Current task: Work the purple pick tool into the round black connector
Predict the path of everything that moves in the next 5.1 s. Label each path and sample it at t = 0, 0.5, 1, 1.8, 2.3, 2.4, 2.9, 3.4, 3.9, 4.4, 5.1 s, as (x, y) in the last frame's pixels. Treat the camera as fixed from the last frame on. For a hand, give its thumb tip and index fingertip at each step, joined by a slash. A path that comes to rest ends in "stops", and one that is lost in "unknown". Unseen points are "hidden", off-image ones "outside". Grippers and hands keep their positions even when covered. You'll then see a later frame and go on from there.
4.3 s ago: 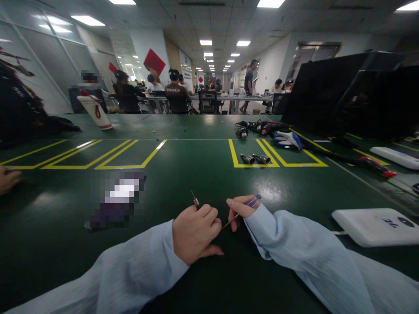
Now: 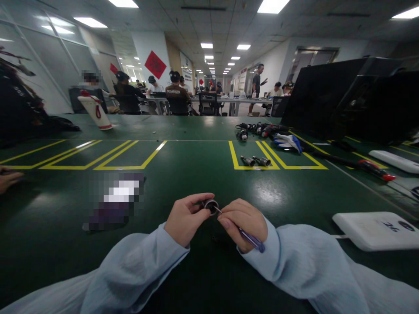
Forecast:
purple pick tool: (244, 233) (244, 218) (245, 208) (245, 228) (243, 229) (244, 227) (247, 221) (246, 229) (245, 230) (255, 218) (247, 213)
right hand: (224, 222)/(218, 223) (224, 209)/(220, 219) (226, 198)/(219, 212) (223, 220)/(218, 227) (222, 219)/(218, 228) (223, 216)/(219, 226) (225, 211)/(220, 223) (224, 220)/(219, 228) (223, 220)/(219, 228) (228, 206)/(227, 228) (223, 211)/(230, 234)

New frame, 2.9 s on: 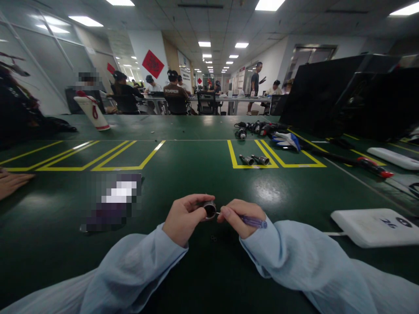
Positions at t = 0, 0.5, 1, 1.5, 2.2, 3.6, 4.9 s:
purple pick tool: (245, 220) (244, 228) (243, 229) (253, 217) (246, 212) (240, 245) (237, 216)
left hand: (210, 211)/(214, 199) (211, 212)/(214, 199) (212, 212)/(216, 199) (211, 208)/(212, 198) (209, 207)/(210, 193) (215, 210)/(215, 197) (211, 204)/(207, 192)
right hand: (223, 210)/(218, 223) (222, 219)/(217, 228) (221, 220)/(218, 228) (226, 205)/(225, 227) (222, 210)/(228, 233) (218, 227)/(223, 235) (220, 204)/(224, 229)

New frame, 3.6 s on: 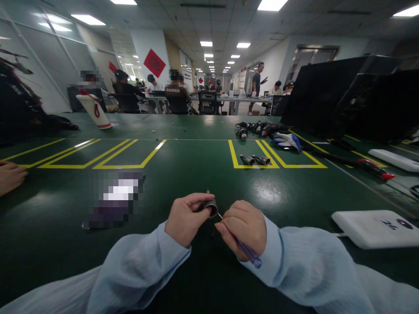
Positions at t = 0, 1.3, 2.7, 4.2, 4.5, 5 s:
purple pick tool: (241, 244) (238, 216) (244, 233) (240, 240) (239, 241) (238, 244)
left hand: (216, 209)/(216, 197) (212, 204)/(208, 192) (212, 204)/(212, 199) stops
right hand: (220, 226)/(224, 234) (221, 204)/(225, 228) (223, 221)/(220, 226) (220, 224)/(220, 230) (220, 223)/(221, 230) (219, 226)/(221, 232)

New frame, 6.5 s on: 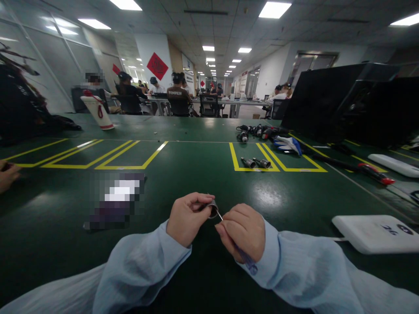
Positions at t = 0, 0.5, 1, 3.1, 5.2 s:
purple pick tool: (238, 249) (232, 175) (218, 168) (215, 173) (216, 173)
round black connector: (211, 208) (189, 165) (196, 163) (199, 169) (201, 172)
left hand: (214, 209)/(212, 204) (197, 169)/(192, 159) (203, 168)/(200, 157) (205, 171)/(202, 170) (206, 175)/(205, 175)
right hand: (220, 226)/(223, 233) (222, 167)/(219, 174) (208, 163)/(209, 166) (208, 170)/(206, 172) (212, 167)/(209, 170)

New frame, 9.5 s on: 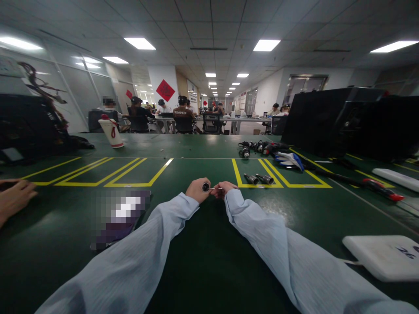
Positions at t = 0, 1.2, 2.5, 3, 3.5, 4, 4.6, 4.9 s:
purple pick tool: (221, 190) (221, 189) (222, 188) (228, 186) (229, 192) (251, 217) (249, 209) (252, 213)
round black connector: (206, 187) (206, 187) (205, 187) (208, 192) (203, 221) (212, 220) (213, 217) (203, 214)
left hand: (210, 190)/(209, 189) (211, 191)/(210, 190) (215, 190)/(209, 189) (216, 191)/(214, 196) (231, 237)/(226, 241) (240, 254)/(233, 243) (214, 205)/(220, 217) (226, 225)/(227, 233)
right hand: (216, 183)/(216, 187) (216, 185)/(215, 189) (220, 179)/(219, 186) (228, 176)/(228, 187) (220, 185)/(219, 190) (232, 205)/(227, 210) (226, 208)/(232, 228) (226, 212)/(232, 230)

